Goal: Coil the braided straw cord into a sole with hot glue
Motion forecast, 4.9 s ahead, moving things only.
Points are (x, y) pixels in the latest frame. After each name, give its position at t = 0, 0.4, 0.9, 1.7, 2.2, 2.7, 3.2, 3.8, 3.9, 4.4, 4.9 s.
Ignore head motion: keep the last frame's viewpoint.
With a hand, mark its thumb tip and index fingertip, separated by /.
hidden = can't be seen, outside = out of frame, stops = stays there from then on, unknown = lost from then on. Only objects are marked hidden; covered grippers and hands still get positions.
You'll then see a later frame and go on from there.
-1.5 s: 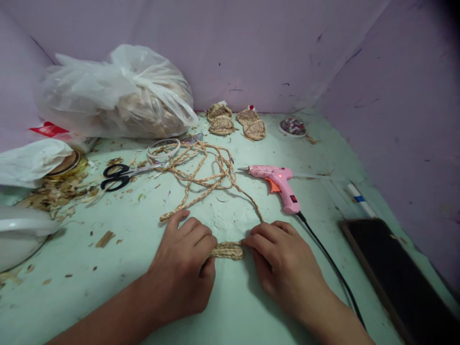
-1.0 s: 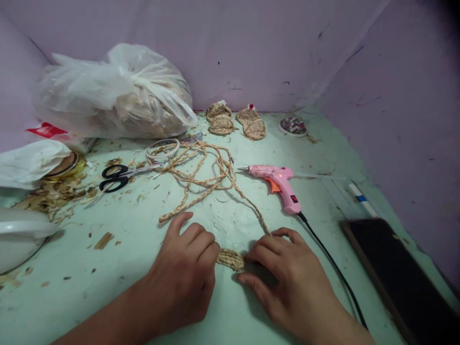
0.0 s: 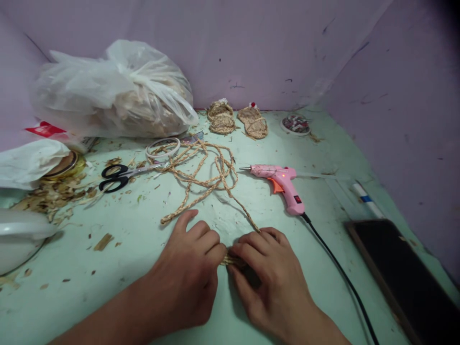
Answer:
braided straw cord with coiled sole: (229, 259) (232, 259) (233, 259) (234, 259) (234, 259) (233, 259) (223, 259) (210, 260) (212, 260) (212, 257) (202, 261)
left hand: (214, 268)/(221, 268) (212, 262)/(224, 262) (213, 258)/(226, 262) (210, 261)/(226, 264) (211, 260)/(223, 263) (213, 263)/(222, 266) (212, 262)/(216, 264) (207, 266)/(211, 266) (206, 265)/(209, 266) (208, 265)/(208, 270) (193, 268)/(193, 263)
right hand: (234, 264)/(228, 263) (246, 277)/(247, 246) (247, 267)/(249, 265) (267, 257)/(256, 262) (266, 271)/(247, 267) (261, 272)/(245, 261) (238, 264)/(231, 262) (223, 267)/(216, 264) (221, 266)/(215, 265) (220, 264)/(210, 265) (220, 264)/(210, 262)

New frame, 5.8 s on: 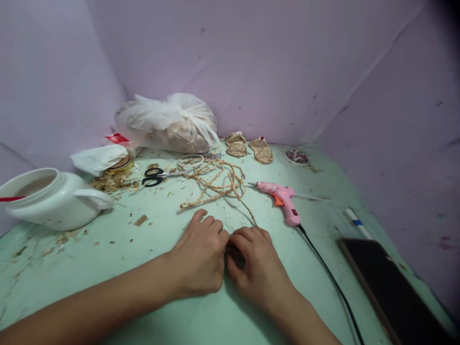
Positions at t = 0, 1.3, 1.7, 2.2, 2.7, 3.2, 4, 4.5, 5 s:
braided straw cord with coiled sole: (228, 248) (237, 254) (237, 251) (235, 248) (237, 248) (238, 248) (210, 234) (220, 240) (218, 239)
left hand: (220, 254)/(221, 251) (220, 261)/(225, 253) (221, 259)/(225, 248) (221, 255)/(228, 249) (223, 255)/(227, 254) (223, 254)/(225, 260) (208, 225)/(210, 232) (213, 249)/(214, 238) (217, 231)/(227, 233)
right hand: (233, 255)/(228, 255) (268, 224)/(265, 207) (270, 217)/(272, 208) (243, 260)/(236, 228) (246, 257)/(238, 226) (266, 249)/(255, 252) (264, 226)/(259, 223) (263, 228)/(265, 222) (258, 227)/(259, 219)

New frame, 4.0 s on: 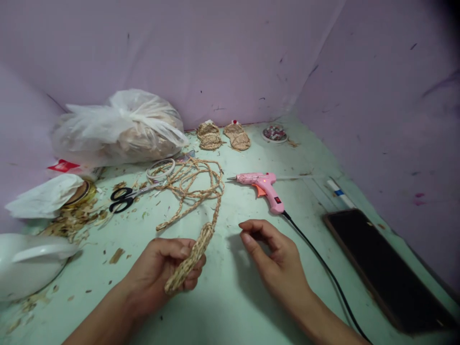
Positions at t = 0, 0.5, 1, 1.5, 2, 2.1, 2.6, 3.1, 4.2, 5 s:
braided straw cord with coiled sole: (188, 262) (207, 253) (197, 266) (209, 246) (204, 255) (204, 254) (193, 268) (210, 274) (197, 255) (197, 256)
pink hot glue gun: (263, 183) (263, 183) (263, 183) (263, 183) (263, 183) (263, 183) (292, 175) (241, 208) (269, 234) (264, 238)
left hand: (184, 254)/(189, 258) (201, 267)/(201, 253) (194, 258)/(207, 254) (204, 270)/(207, 254) (197, 268)/(198, 266) (199, 271)/(201, 264) (198, 259)/(199, 248) (215, 272)/(211, 256) (198, 241)/(197, 249) (199, 244)/(200, 256)
right hand: (245, 234)/(239, 232) (246, 235)/(247, 226) (238, 240)/(240, 226) (243, 239)/(247, 234) (277, 206)/(278, 196) (280, 198)/(287, 190) (271, 203)/(271, 202) (212, 241)/(217, 233) (269, 261)/(253, 257) (264, 260)/(253, 270)

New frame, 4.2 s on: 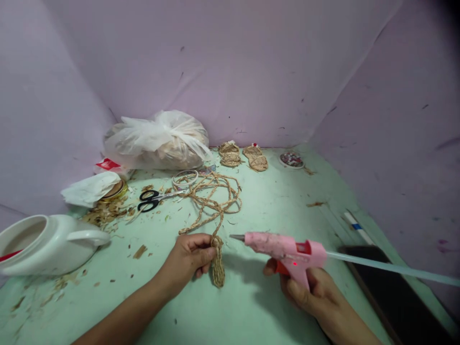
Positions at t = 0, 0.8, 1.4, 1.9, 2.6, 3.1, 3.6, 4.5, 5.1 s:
pink hot glue gun: (289, 254) (283, 257) (280, 255) (282, 258) (278, 259) (275, 260) (276, 261) (274, 267) (274, 273)
left hand: (221, 249)/(217, 257) (224, 251)/(221, 264) (223, 254)/(221, 266) (222, 249)/(217, 262) (220, 244)/(217, 242) (220, 243)/(212, 244) (219, 243)/(213, 243) (216, 239)/(209, 237) (214, 237)/(207, 234)
right hand: (291, 279)/(271, 275) (286, 278)/(271, 288) (281, 275)/(270, 289) (284, 277)/(271, 287) (281, 280)/(264, 282) (276, 281)/(265, 286) (277, 281)/(271, 294) (275, 290)/(276, 305) (278, 296)/(275, 309)

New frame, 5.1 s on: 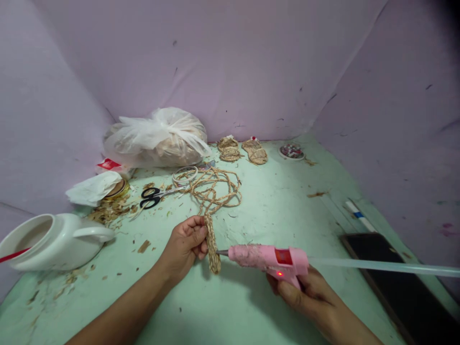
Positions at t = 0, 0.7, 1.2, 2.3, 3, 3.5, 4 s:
pink hot glue gun: (273, 262) (275, 262) (273, 264) (273, 265) (279, 278) (276, 282) (275, 284)
right hand: (277, 282)/(275, 296) (281, 283)/(266, 287) (276, 282)/(264, 289) (277, 283)/(271, 298) (281, 295)/(267, 289) (279, 301)/(268, 299) (277, 305)/(271, 314)

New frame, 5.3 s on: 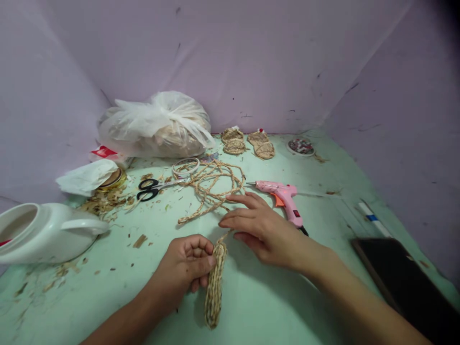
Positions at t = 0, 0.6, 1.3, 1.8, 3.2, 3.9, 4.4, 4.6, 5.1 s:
braided straw cord with coiled sole: (215, 284) (214, 268) (215, 260) (223, 265) (225, 266) (230, 265) stops
left hand: (221, 260)/(212, 258) (216, 248)/(208, 248) (214, 243)/(205, 242) (217, 251)/(206, 259) (207, 247)/(216, 238) (204, 246)/(206, 210) (221, 237)/(218, 227) (221, 236)/(219, 231) (223, 236)/(218, 233)
right hand: (240, 230)/(221, 230) (233, 242)/(223, 245) (237, 260)/(222, 261) (246, 262)/(235, 260) (253, 256)/(244, 260) (256, 257)/(249, 259) (259, 265)/(250, 261) (256, 262)/(245, 252) (253, 260)/(246, 262)

